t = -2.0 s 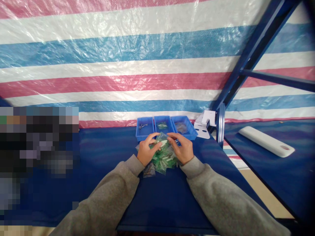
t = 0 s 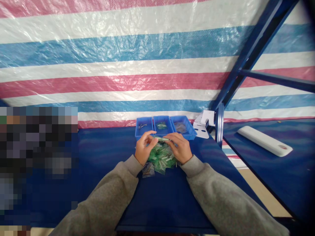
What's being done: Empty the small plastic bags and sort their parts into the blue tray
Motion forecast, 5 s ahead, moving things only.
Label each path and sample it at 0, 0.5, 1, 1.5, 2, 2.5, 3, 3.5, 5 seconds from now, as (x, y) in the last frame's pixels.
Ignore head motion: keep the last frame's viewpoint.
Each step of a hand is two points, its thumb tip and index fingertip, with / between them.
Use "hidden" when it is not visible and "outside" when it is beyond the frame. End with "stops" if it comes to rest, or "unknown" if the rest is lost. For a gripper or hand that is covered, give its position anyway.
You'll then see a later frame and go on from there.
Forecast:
small bag of green wall plugs: (161, 140) (161, 142) (161, 142) (161, 139) (161, 143) (161, 142) (159, 143) (161, 125) (161, 125)
left hand: (158, 141)/(156, 133) (157, 139)/(155, 135) (159, 142)/(157, 135) (157, 140)/(159, 138) (155, 138)/(159, 140) (158, 142)/(158, 143) (154, 138)/(156, 138) (149, 136)/(152, 136) (163, 146)/(161, 132)
right hand: (168, 141)/(163, 139) (167, 143)/(163, 138) (169, 139)/(165, 132) (168, 140)/(167, 139) (168, 141)/(165, 140) (167, 141)/(165, 140) (165, 143)/(166, 145) (167, 142)/(169, 140) (171, 140)/(167, 139)

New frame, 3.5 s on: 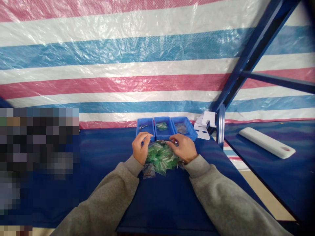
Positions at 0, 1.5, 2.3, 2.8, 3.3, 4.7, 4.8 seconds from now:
left hand: (150, 137)/(153, 137) (164, 147)/(162, 133) (163, 146)/(163, 144) (161, 144)/(160, 148) (161, 144)/(161, 144) (161, 143)/(160, 141) (158, 141)/(156, 136)
right hand: (168, 143)/(170, 141) (172, 141)/(168, 140) (166, 143)/(166, 145) (168, 145)/(164, 144) (170, 143)/(164, 140) (168, 143)/(167, 138) (170, 143)/(165, 137)

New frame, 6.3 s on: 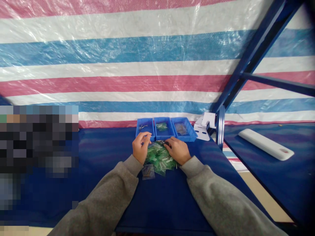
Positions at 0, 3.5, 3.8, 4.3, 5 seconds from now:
loose metal screw: hidden hidden hidden (166, 140) (157, 136)
left hand: (150, 137)/(151, 135) (99, 111)/(102, 111) (156, 138)/(160, 135) (164, 143)/(166, 142) (154, 134)/(155, 135)
right hand: (165, 144)/(166, 143) (169, 140)/(169, 140) (169, 140)/(168, 141) (169, 139)/(170, 148) (168, 142)/(165, 148)

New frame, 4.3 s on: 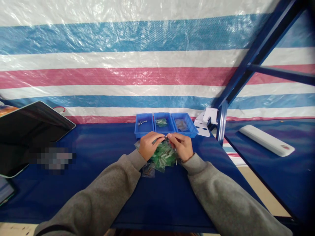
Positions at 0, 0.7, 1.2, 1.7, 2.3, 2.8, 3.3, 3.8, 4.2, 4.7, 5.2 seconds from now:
loose metal screw: (166, 137) (157, 133) (145, 124) stops
small clear bag of screws: hidden hidden hidden hidden (160, 135) (159, 139) (161, 140) (147, 120) (144, 123) stops
left hand: (164, 140)/(166, 139) (154, 130)/(155, 131) (150, 135)/(152, 134) (152, 137)/(154, 137) (159, 136)/(159, 135) (160, 143)/(159, 132) (159, 143)/(162, 142) (144, 125)/(148, 117) (146, 141)/(142, 140) (151, 135)/(153, 136) (162, 142)/(162, 140)
right hand: (170, 136)/(170, 145) (168, 139)/(165, 145) (162, 143)/(161, 142) (164, 141)/(161, 141) (162, 135)/(162, 138) (165, 140)/(163, 144) (167, 139)/(167, 147) (166, 139)/(164, 144) (166, 138)/(167, 143) (166, 138)/(165, 140) (166, 141)/(165, 143)

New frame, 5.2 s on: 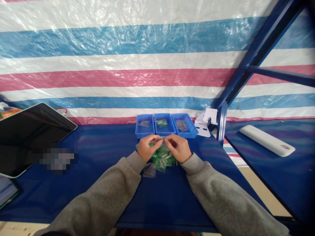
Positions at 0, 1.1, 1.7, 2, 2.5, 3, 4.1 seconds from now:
small clear bag of screws: (145, 123) (145, 124) (162, 137) (179, 124) stops
left hand: (162, 143)/(162, 141) (147, 126)/(147, 125) (162, 139)/(164, 140) (158, 139)/(159, 137) (161, 146)/(160, 141) (159, 143)/(159, 139) (157, 140)/(157, 140)
right hand: (166, 141)/(165, 144) (166, 140)/(164, 140) (165, 141)/(163, 136) (184, 127)/(184, 126) (182, 128)/(182, 125) (164, 143)/(163, 144) (163, 145)/(159, 138)

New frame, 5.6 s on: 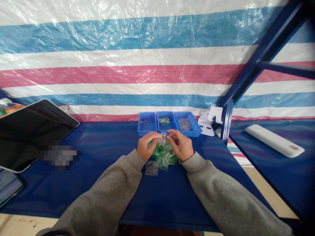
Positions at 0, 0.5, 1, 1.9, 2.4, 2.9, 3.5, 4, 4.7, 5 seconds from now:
small clear bag of screws: (163, 138) (163, 137) (163, 137) (185, 120) (185, 124) stops
small bag of green wall plugs: hidden hidden hidden (164, 146) (163, 144) (163, 143) (162, 138) (161, 140) (159, 135) (162, 137)
left hand: (159, 140)/(163, 138) (160, 139)/(160, 137) (160, 139)/(158, 130) (156, 135)/(158, 135) (162, 147)/(163, 143) (161, 141)/(164, 137) (159, 136)/(160, 135) (155, 134)/(158, 133) (157, 136)/(155, 131) (158, 137)/(159, 134)
right hand: (169, 138)/(167, 132) (170, 141)/(165, 132) (167, 140)/(164, 139) (184, 125)/(184, 125) (165, 144)/(163, 139) (166, 140)/(164, 139) (167, 138)/(166, 133) (168, 140)/(163, 138) (169, 141)/(163, 132) (169, 139)/(164, 136)

